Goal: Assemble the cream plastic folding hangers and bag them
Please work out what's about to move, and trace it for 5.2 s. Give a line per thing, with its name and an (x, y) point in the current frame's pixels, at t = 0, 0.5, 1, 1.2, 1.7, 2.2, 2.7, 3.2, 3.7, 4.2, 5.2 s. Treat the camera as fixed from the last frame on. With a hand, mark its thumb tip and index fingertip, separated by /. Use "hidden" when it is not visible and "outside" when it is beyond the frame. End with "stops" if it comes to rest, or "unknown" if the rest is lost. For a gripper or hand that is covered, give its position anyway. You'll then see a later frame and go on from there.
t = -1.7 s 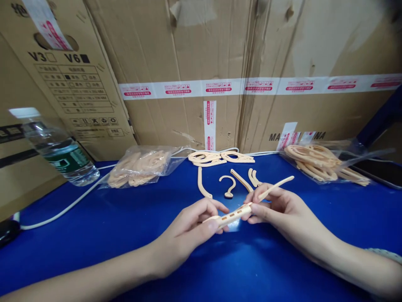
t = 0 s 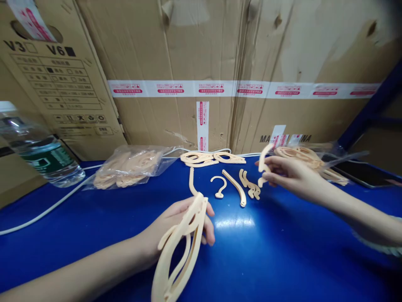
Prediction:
cream folding hanger: (181, 250) (197, 236) (204, 242) (203, 231) (202, 225) (197, 226) (196, 218) (196, 218) (202, 209) (204, 210) (219, 231)
curved cream hanger arm: hidden (211, 228) (211, 211) (241, 202) (255, 200) (267, 206) (236, 181) (233, 183) (239, 183) stops
cream hanger hook: hidden (204, 240) (212, 240) (217, 237) (217, 223) (210, 224) (208, 216) (207, 215) (214, 208) (227, 218) hidden
left hand: (211, 208)/(212, 216) (206, 204)/(210, 194) (202, 194)/(214, 198) (218, 224)/(224, 225) (213, 207)/(210, 233) (206, 200)/(200, 230) (205, 195)/(198, 221) (204, 193)/(199, 221) (211, 209)/(211, 199) (209, 214)/(215, 201) (208, 235)/(210, 232)
right hand: (259, 174)/(257, 173) (254, 181)/(248, 173) (228, 266)/(221, 269) (236, 252)/(231, 264) (233, 241)/(240, 257) (238, 245)/(239, 256) (239, 207)/(234, 213) (240, 203)/(233, 208) (240, 221)/(220, 213) (238, 241)/(222, 227) (226, 232)/(227, 250)

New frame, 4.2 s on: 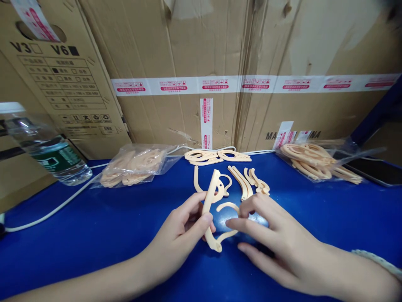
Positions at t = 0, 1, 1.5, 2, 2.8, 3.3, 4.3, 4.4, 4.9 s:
cream folding hanger: (210, 210) (226, 231) (228, 234) (228, 233) (191, 237) (204, 229) (211, 240) (208, 243) (191, 220)
small cream hanger end clip: hidden (269, 262) (261, 255) (251, 240) (266, 166) (259, 182) hidden hidden hidden
cream hanger hook: (234, 218) hidden hidden hidden (206, 239) (224, 220) (249, 224) (248, 227) (244, 227)
left hand: (216, 213)/(221, 200) (215, 234)/(216, 231) (220, 240)/(219, 230) (220, 240)/(221, 231) (208, 201)/(212, 203) (204, 196)/(200, 197) (230, 258)/(227, 266) (231, 266)/(223, 276) (210, 246)/(218, 264)
right hand: (246, 241)/(229, 226) (233, 232)/(234, 251) (232, 246)/(261, 274) (237, 247)/(261, 273) (269, 170)/(261, 173) (266, 185)/(247, 186) (240, 269)/(242, 269) (237, 273)/(241, 276) (239, 255)/(236, 254)

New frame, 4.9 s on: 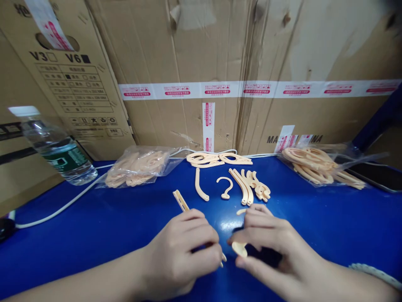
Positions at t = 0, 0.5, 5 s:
cream folding hanger: (192, 220) (194, 181) (195, 189)
cream hanger hook: (244, 228) (237, 205) (226, 181)
left hand: (210, 245)/(218, 263) (188, 192)/(199, 195) (210, 160)/(210, 154)
right hand: (238, 255)/(235, 254) (239, 227)/(230, 223) unknown

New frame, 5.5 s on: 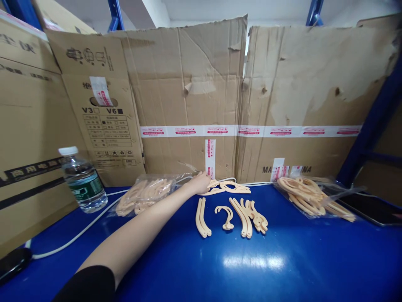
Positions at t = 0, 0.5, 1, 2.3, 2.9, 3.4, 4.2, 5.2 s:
cream folding hanger: (210, 184) (212, 183) (235, 222) (229, 238) (211, 297) (208, 292) (210, 260) (214, 255)
small cream hanger end clip: hidden hidden hidden (255, 202) (260, 245) (283, 296) (269, 217) hidden
left hand: (211, 187)/(211, 181) (213, 184)/(212, 179) (236, 243)/(245, 235) (219, 245)/(224, 263) (229, 256)/(227, 280) (230, 253)/(227, 282) (223, 232)/(225, 236) (221, 227)/(226, 224)

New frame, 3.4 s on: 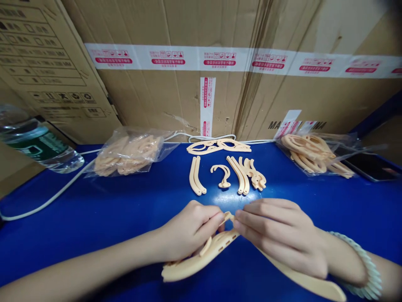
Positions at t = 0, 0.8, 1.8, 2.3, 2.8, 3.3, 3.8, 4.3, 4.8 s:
cream folding hanger: (201, 256) (204, 225) (209, 219) (215, 207) (208, 202) (202, 200) (201, 198) (207, 196) (208, 198)
small cream hanger end clip: (295, 275) (268, 176) hidden hidden hidden hidden hidden hidden hidden
curved cream hanger arm: hidden hidden hidden (225, 195) (261, 193) (261, 180) (248, 174) stops
cream hanger hook: hidden hidden hidden hidden (223, 196) (219, 192) (217, 192) (222, 191) (234, 236)
left hand: (226, 215)/(221, 239) (220, 197)/(221, 199) (218, 192)/(223, 188) (225, 206)/(227, 199) (214, 196)/(216, 208) (206, 185)/(204, 201) (206, 186)/(205, 203) (215, 199)/(217, 195) (211, 199)/(216, 205)
right hand: (253, 229)/(234, 230) (266, 173)/(258, 166) (241, 225)/(223, 216) (234, 236)/(224, 234) (243, 212)/(239, 220) (265, 180)/(253, 176) (262, 179)/(248, 185) (251, 199)/(233, 190) (246, 226)/(228, 200)

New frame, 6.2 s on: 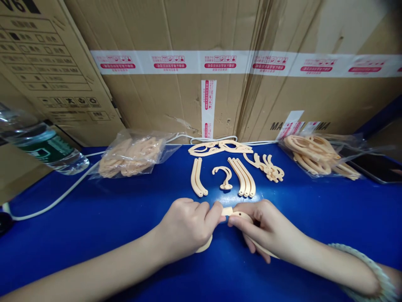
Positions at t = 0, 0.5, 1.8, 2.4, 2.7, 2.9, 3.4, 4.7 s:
cream folding hanger: (223, 212) (214, 219) (211, 221) (215, 222) (212, 229) (207, 221) (181, 175) (191, 169)
small cream hanger end clip: (251, 231) (247, 210) hidden hidden hidden hidden hidden hidden
cream hanger hook: (206, 244) (208, 253) (222, 205) (243, 207) (241, 216) (241, 218) (247, 195) (232, 173)
left hand: (223, 216)/(216, 210) (221, 207)/(217, 218) (212, 194)/(207, 194) (224, 235)/(226, 228) (212, 242)/(220, 249) (213, 246)/(221, 254) (191, 199)/(207, 204) (206, 224)/(217, 192)
right hand: (225, 220)/(242, 237) (243, 212)/(249, 230) (237, 247)/(224, 226) (233, 241)/(232, 234) (230, 252)/(234, 245) (230, 258)/(228, 247) (242, 215)/(238, 208) (255, 186)/(245, 183)

